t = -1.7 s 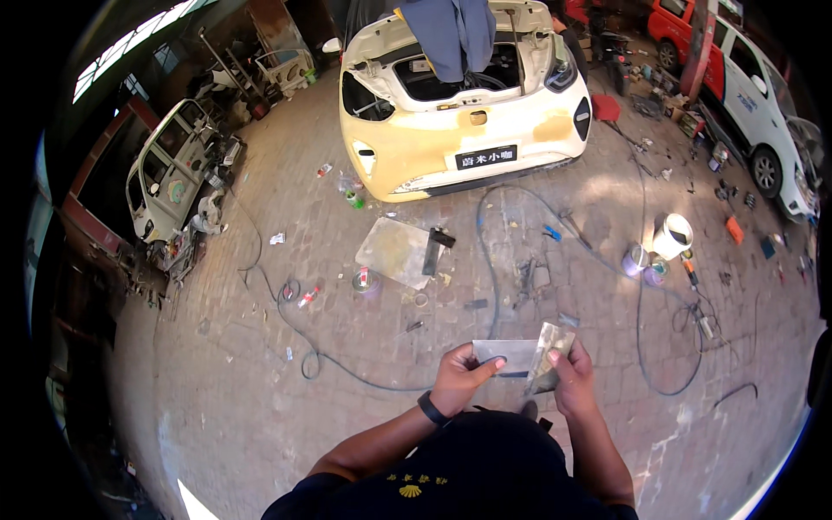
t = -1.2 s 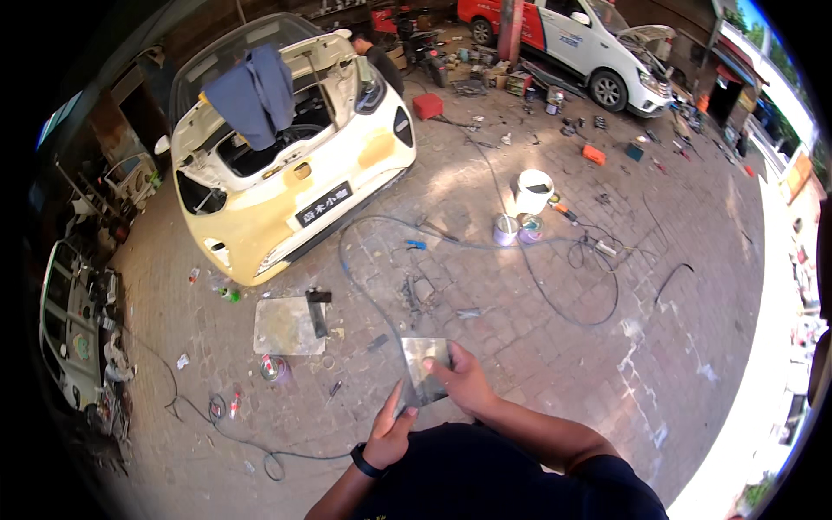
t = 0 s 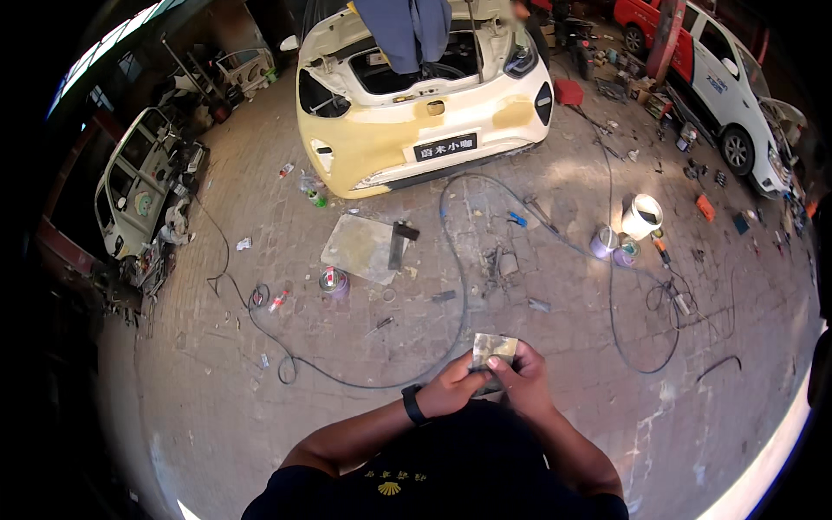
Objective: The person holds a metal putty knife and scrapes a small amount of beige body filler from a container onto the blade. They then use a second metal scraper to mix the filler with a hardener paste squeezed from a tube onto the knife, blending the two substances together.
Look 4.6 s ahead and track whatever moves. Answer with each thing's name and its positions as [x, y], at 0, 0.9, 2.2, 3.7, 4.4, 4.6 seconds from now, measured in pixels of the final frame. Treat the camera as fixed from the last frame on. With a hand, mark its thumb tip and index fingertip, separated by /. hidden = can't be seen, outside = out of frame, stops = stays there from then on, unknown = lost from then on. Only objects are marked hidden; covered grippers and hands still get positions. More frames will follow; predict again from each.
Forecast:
clean gray metal putty blade: [486, 369] [446, 327] [432, 339] [379, 312] [361, 310] [345, 316]
stained metal scraper: [494, 351] [526, 339] [458, 339] [387, 311] [369, 309] [352, 316]
left hand: [488, 373]/[498, 344] [417, 321]/[435, 330] [409, 334]/[405, 297] [320, 332]/[327, 331] [334, 286]/[325, 288] [339, 284]/[328, 284]
right hand: [496, 354]/[495, 342] [530, 332]/[527, 324] [456, 337]/[451, 336] [388, 299]/[388, 304] [370, 303]/[371, 307] [356, 311]/[355, 316]

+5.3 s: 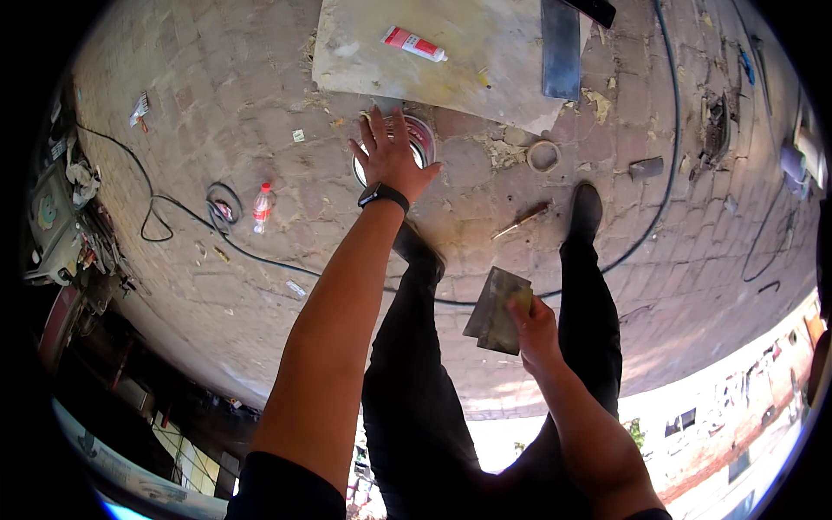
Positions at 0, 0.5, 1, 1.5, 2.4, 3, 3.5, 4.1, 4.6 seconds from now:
clean gray metal putty blade: [484, 312] [482, 314] [481, 313] [438, 237] [402, 237] [404, 236] [408, 231] [420, 226] hidden
stained metal scraper: [506, 312] [504, 312] [503, 314] [468, 251] [412, 142] hidden hidden hidden [437, 157]
round metal can lid: [390, 159] [388, 166] [327, 129] [329, 66] stops
body filler can: [406, 146] [406, 146] [406, 146] [406, 146] [406, 146] [406, 146] [406, 146] [419, 154] [424, 155]
left hand: [426, 156]/[392, 111] [418, 179]/[358, 148] [329, 107]/[296, 116] [391, 263]/[425, 238] [384, 220]/[382, 218] [390, 223]/[388, 222] [396, 224]/[393, 220] [411, 222]/[409, 215] [420, 217]/[416, 208]
right hand: [511, 300]/[505, 300] [510, 299]/[504, 300] [509, 301]/[504, 299] [485, 229]/[478, 224] [406, 158]/[416, 146] [396, 162]/[402, 157] [409, 172]/[415, 169] [435, 160]/[442, 155] [453, 154]/[435, 147]

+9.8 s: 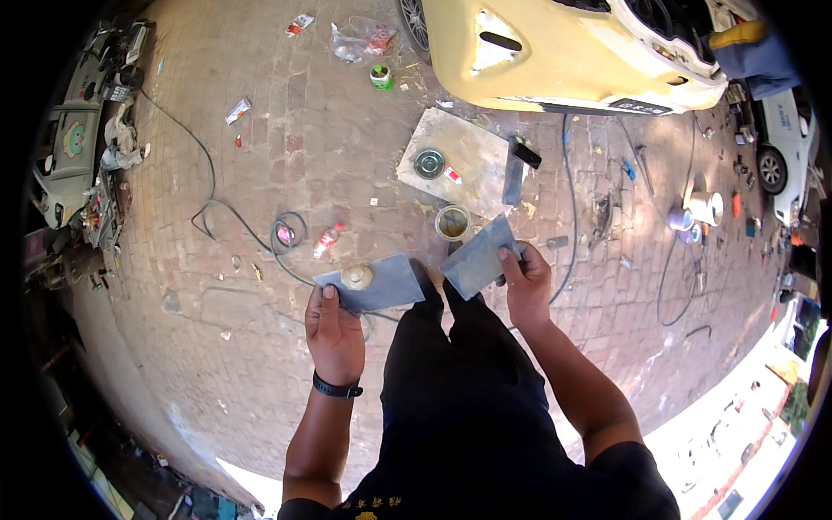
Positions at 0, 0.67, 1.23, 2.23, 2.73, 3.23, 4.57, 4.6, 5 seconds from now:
clean gray metal putty blade: [370, 285] [394, 262] [393, 266] [573, 323] [638, 414] [652, 416] [643, 413] stops
stained metal scraper: [481, 256] [364, 257] [366, 260] [532, 280] [635, 377] [654, 380] [642, 373] [642, 373] [639, 380]
red and white hardener tube: [452, 174] [452, 174] [460, 177] [690, 381] [703, 466] [710, 468] [709, 480] stops
left hand: [331, 292]/[344, 278] [367, 266]/[375, 264] [370, 269]/[372, 265] [544, 330]/[550, 322] [627, 414]/[632, 401] [643, 415]/[647, 403] [634, 412]/[636, 398] stops
right hand: [492, 258]/[491, 259] [444, 212]/[451, 212] [465, 187]/[471, 183] [716, 347]/[695, 345] [723, 433]/[706, 429] [726, 436]/[709, 433] [729, 440]/[702, 438] [729, 440]/[702, 438] unknown

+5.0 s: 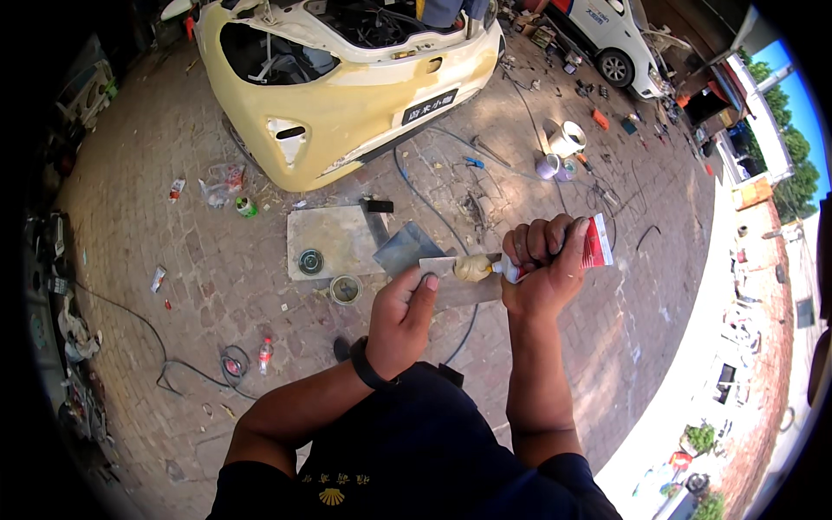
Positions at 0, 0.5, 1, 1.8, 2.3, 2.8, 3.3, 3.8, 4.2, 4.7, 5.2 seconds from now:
clean gray metal putty blade: [460, 281] [457, 283] [435, 278] [284, 283] [279, 271] [372, 256] [380, 272] [385, 269] [397, 283] [418, 291] [414, 304]
stained metal scraper: [407, 247] [403, 249] [379, 253] [242, 282] [242, 268] [330, 244] [480, 268] [459, 289] [444, 282] [473, 274] [474, 293]
red and white hardener tube: [558, 249] [556, 254] [566, 248] [405, 272] [344, 225] stops
left hand: [435, 280]/[444, 273] [430, 283]/[440, 277] [401, 282]/[411, 278] [252, 295]/[261, 287] [247, 284]/[254, 271] [330, 265]/[343, 251] [344, 284]/[359, 270] [355, 284]/[364, 274] [385, 298]/[393, 278] [395, 308]/[403, 290] [386, 290]/[379, 301]

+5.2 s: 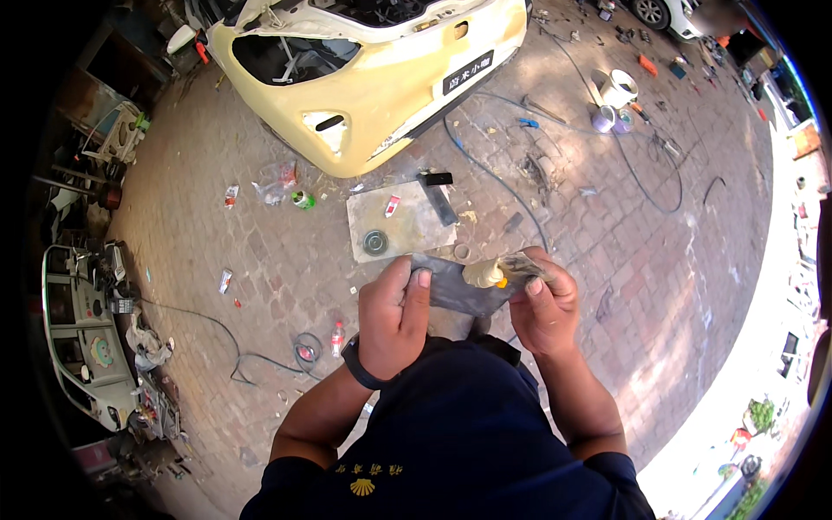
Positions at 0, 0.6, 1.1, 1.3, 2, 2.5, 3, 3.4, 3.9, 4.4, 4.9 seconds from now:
clean gray metal putty blade: [458, 285] [460, 285] [445, 250] [447, 246] [442, 244] [448, 240] [452, 246] [455, 270] [451, 263] [466, 298] [440, 236]
stained metal scraper: [523, 268] [513, 282] [519, 257] [498, 254] [487, 257] [489, 246] [487, 251] [515, 262] [502, 260] [535, 268] [545, 249]
left hand: [426, 273]/[421, 284] [420, 273]/[415, 285] [414, 259]/[409, 286] [421, 261]/[418, 287] [421, 255]/[425, 266] [429, 258]/[427, 273] [429, 262]/[431, 272] [413, 255]/[425, 258] [453, 279]/[448, 290] [433, 280]/[437, 294] [405, 244]/[414, 263]
right hand: [533, 285]/[521, 263] [526, 291]/[509, 280] [522, 288]/[515, 271] [493, 294]/[479, 276] [490, 288]/[470, 270] [499, 274]/[480, 254] [498, 282]/[480, 263] [524, 272]/[511, 260] [522, 245]/[514, 236] [531, 277]/[528, 262] [548, 258]/[548, 243]

